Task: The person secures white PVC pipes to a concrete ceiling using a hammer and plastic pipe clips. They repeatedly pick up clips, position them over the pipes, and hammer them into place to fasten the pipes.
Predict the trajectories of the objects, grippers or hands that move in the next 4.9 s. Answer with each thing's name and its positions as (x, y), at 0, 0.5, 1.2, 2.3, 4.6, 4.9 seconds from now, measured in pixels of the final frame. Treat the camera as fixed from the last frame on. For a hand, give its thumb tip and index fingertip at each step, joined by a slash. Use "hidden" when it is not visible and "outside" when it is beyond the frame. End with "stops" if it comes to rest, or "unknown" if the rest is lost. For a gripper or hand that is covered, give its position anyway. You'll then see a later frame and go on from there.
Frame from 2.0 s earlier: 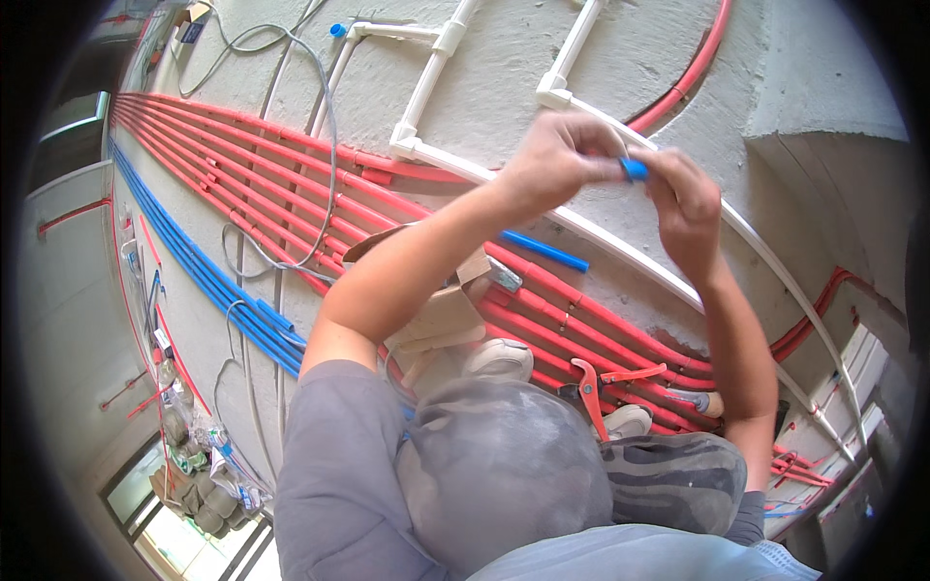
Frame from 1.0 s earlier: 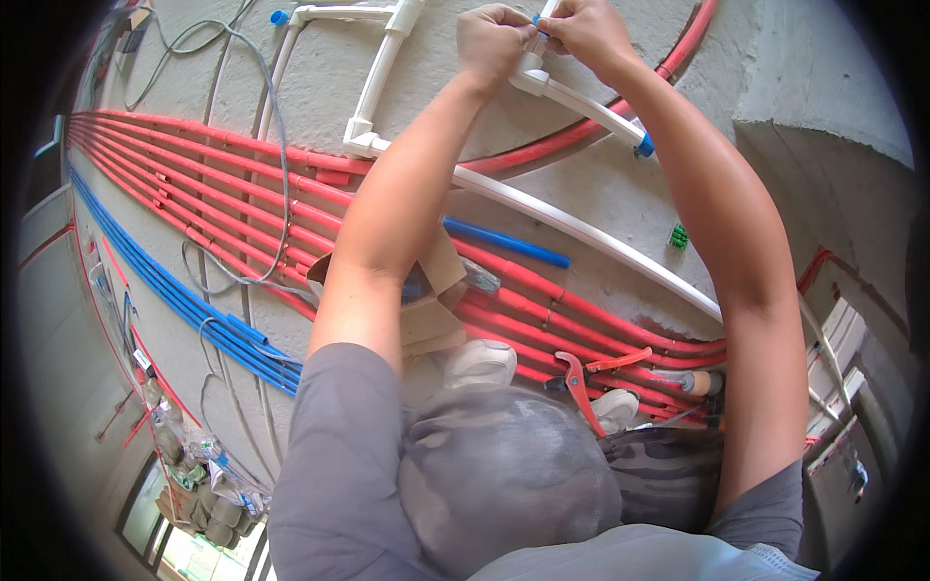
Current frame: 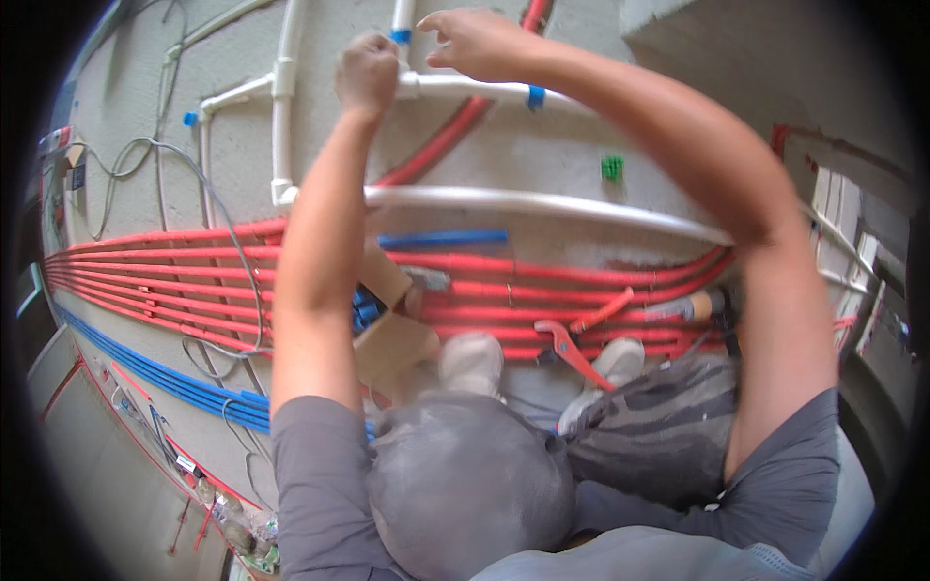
wooden-handled hammer: (418, 288) (418, 288) (418, 288) (418, 288) (739, 283) (720, 295)
red pipe cutter: (573, 346) (573, 346) (563, 323) (561, 310) (570, 309) (570, 309)
small strip of green wall plugs: hidden (515, 195) (486, 235) hidden (646, 193) (692, 139)
left hand: (387, 40)/(387, 42) (516, 191)/(530, 171) (481, 221)/(494, 215) (546, 217)/(536, 221) (658, 200)/(662, 186) (700, 153)/(698, 145)
right hand: (426, 50)/(420, 26) (570, 372)/(569, 318) (578, 351)/(580, 311) (580, 360)/(581, 319) (747, 244)/(722, 223) (693, 307)/(724, 270)

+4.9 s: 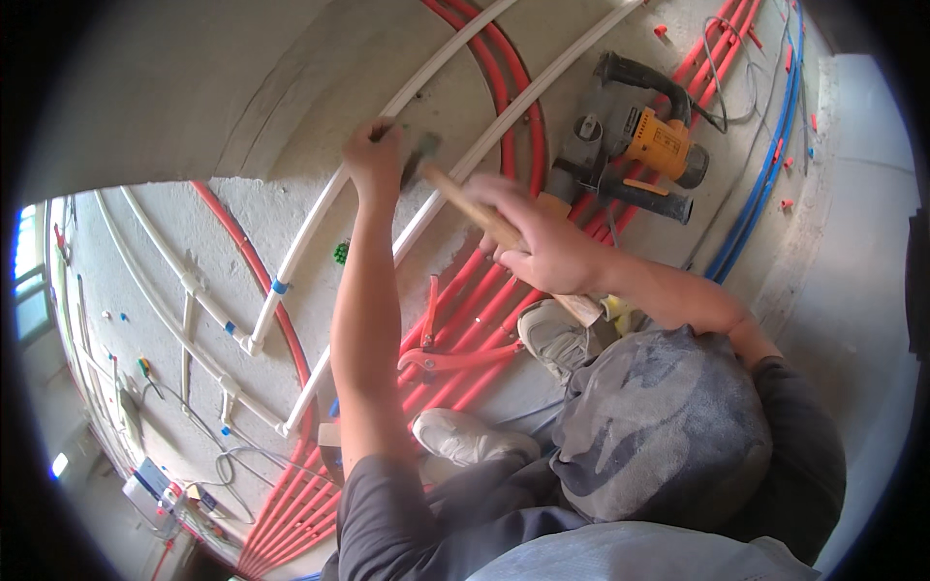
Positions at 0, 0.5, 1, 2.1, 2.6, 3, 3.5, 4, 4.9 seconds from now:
wooden-handled hammer: (491, 222) (532, 122) (517, 127) (464, 118) (465, 106) (532, 155) (555, 202) (560, 207) (565, 223)
small strip of green wall plugs: (378, 134) (422, 97) (423, 95) hidden hidden (385, 113) hidden hidden hidden
left hand: (395, 128)/(390, 124) (417, 98)/(421, 88) (416, 101)/(424, 91) (411, 105)/(404, 94) (406, 106)/(398, 94) (397, 111)/(397, 109) (469, 180)/(467, 173) (506, 193)/(501, 176) (482, 171)/(483, 163)
right hand: (500, 253)/(470, 198) (537, 174)/(537, 171) (517, 166)/(520, 163) (486, 152)/(497, 139) (483, 146)/(495, 135) (534, 186)/(541, 195) (547, 222)/(549, 230) (557, 240)/(560, 238) (561, 258)/(566, 257)

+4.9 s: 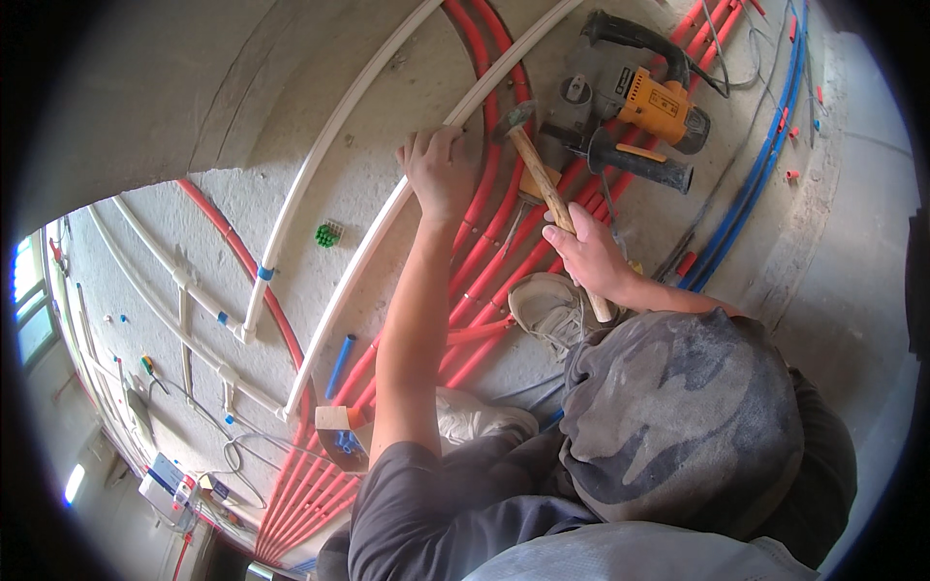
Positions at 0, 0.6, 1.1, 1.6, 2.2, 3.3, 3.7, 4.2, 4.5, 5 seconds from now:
wooden-handled hammer: (549, 192) (540, 181) (543, 179) (536, 177) (532, 169) (540, 155) (524, 158) (532, 252) stops
orange and black rotary drill: (634, 102) (634, 102) (634, 102) (634, 102) (634, 102) (634, 102) (634, 102) (634, 102) (619, 102) (732, 200)
left hand: (458, 141)/(459, 132) (472, 132)/(467, 133) (473, 125)/(464, 132) (471, 130)/(464, 124) (466, 125)/(460, 117) (435, 136)/(450, 113) (444, 137)/(448, 117) (287, 324)/(282, 302) (315, 360)/(306, 340) (290, 329)/(286, 316)
right hand: (547, 229)/(553, 227) (540, 218)/(548, 212) (542, 215)/(552, 211) (536, 211)/(546, 208) (538, 206)/(548, 199) (541, 206)/(557, 197) (543, 201)/(558, 194) (565, 237)/(570, 202) (620, 165)/(638, 144) (729, 217)/(740, 212)

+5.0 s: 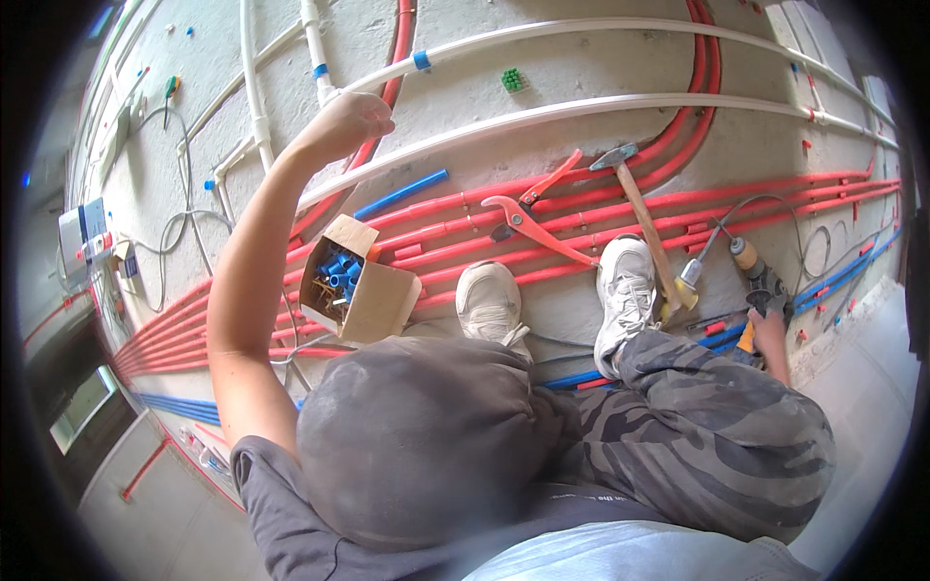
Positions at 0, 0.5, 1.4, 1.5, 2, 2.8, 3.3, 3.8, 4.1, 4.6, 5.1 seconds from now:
short blue pipe clip: hidden (783, 59) (783, 59) (783, 59) (778, 63) (721, 76) (681, 103) (605, 81) (645, 86) (701, 96) (745, 115)
wooden-handled hammer: (644, 221) (645, 198) (698, 189) stops
left hand: (388, 127)/(385, 118) (500, 96)/(500, 67) (501, 108)/(504, 81) (465, 113)/(470, 84) (463, 100)/(458, 84) (695, 101)/(667, 57) (663, 123)/(648, 94) (562, 93)/(565, 57) (595, 97)/(596, 52) (652, 106)/(648, 95) (709, 123)/(694, 127)
right hand: (755, 310)/(762, 313) (675, 230)/(675, 196) (736, 185)/(734, 163) (751, 96)/(763, 86) (768, 61)/(774, 54) (702, 94)/(699, 74) (664, 93)/(652, 97) (559, 263)/(530, 238) (565, 242)/(553, 223) (675, 117)/(678, 98) (699, 137)/(706, 133)

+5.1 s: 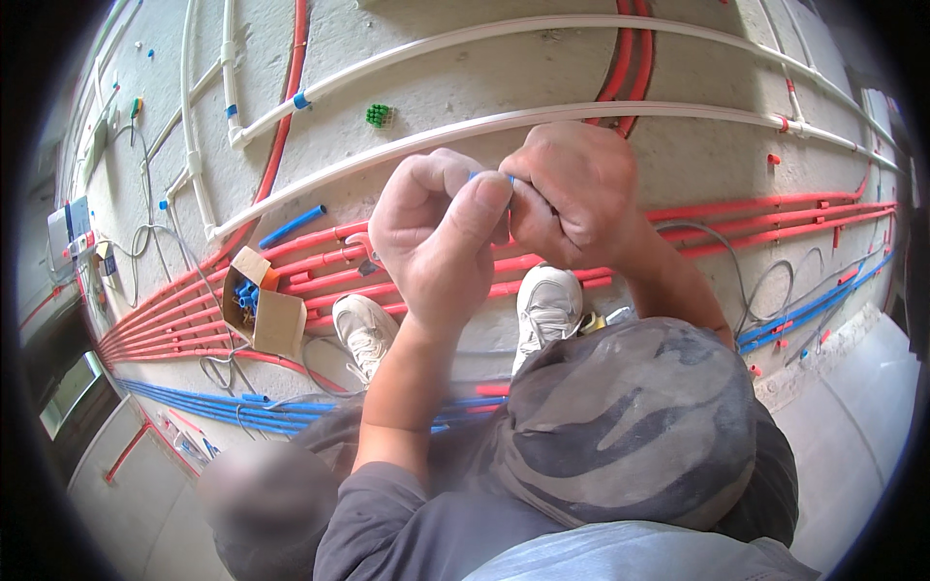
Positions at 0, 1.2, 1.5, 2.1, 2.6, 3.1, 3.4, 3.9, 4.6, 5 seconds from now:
short blue pipe clip: (494, 177) (331, 147) (367, 156) (383, 169) (406, 165) (434, 148) (478, 158) (540, 164) (543, 23) (560, 22)
red pipe cutter: (369, 253) (437, 213) (479, 184) (471, 199) (448, 217) (444, 267) stops
left hand: (487, 181)/(471, 187) (366, 152)/(334, 116) (405, 169)/(366, 136) (400, 187)/(389, 148) (392, 181)/(398, 151) (405, 152)/(405, 148) (450, 150)/(446, 162) (516, 191)/(496, 156) (299, 218)/(318, 172) (236, 303)/(227, 294)
right hand: (509, 191)/(518, 184) (479, 246)/(443, 211) (516, 249)/(464, 190) (499, 267)/(449, 194) (463, 279)/(459, 252) (455, 180)/(455, 144) (484, 179)/(495, 162) (537, 151)/(527, 171) (545, 22)/(547, 15) (564, 19)/(568, 10)

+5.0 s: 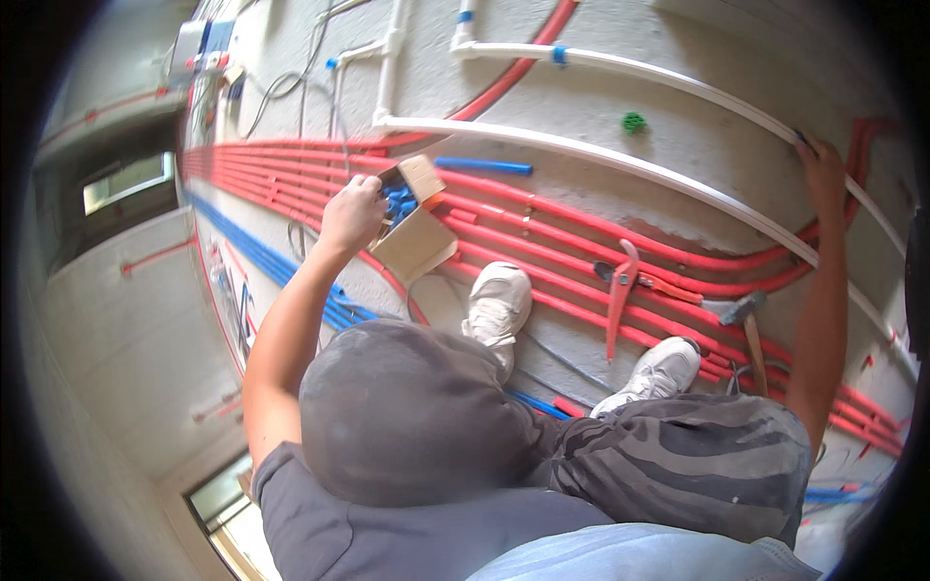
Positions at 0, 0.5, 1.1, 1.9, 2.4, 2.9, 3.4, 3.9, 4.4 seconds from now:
short blue pipe clip: (801, 138) (822, 147) (799, 140) stops
short blue pipe clip: hidden hidden (470, 188) (643, 175) (885, 267) (868, 338) (909, 271) hidden hidden
left hand: (384, 200)/(377, 186) (405, 209)/(400, 192) (487, 194)/(489, 186) (635, 202)/(622, 118) (880, 253)/(896, 271) (846, 251)/(856, 249) (840, 258)/(854, 257) (850, 273)/(856, 265) (647, 164)/(659, 159)
right hand: (806, 140)/(810, 132) (818, 143)/(826, 133) (515, 214)/(502, 197) (677, 189)/(682, 186) (882, 267)/(889, 255) (865, 342)/(867, 341) (909, 269)/(908, 269) (910, 282)/(911, 284) (727, 295)/(739, 267)

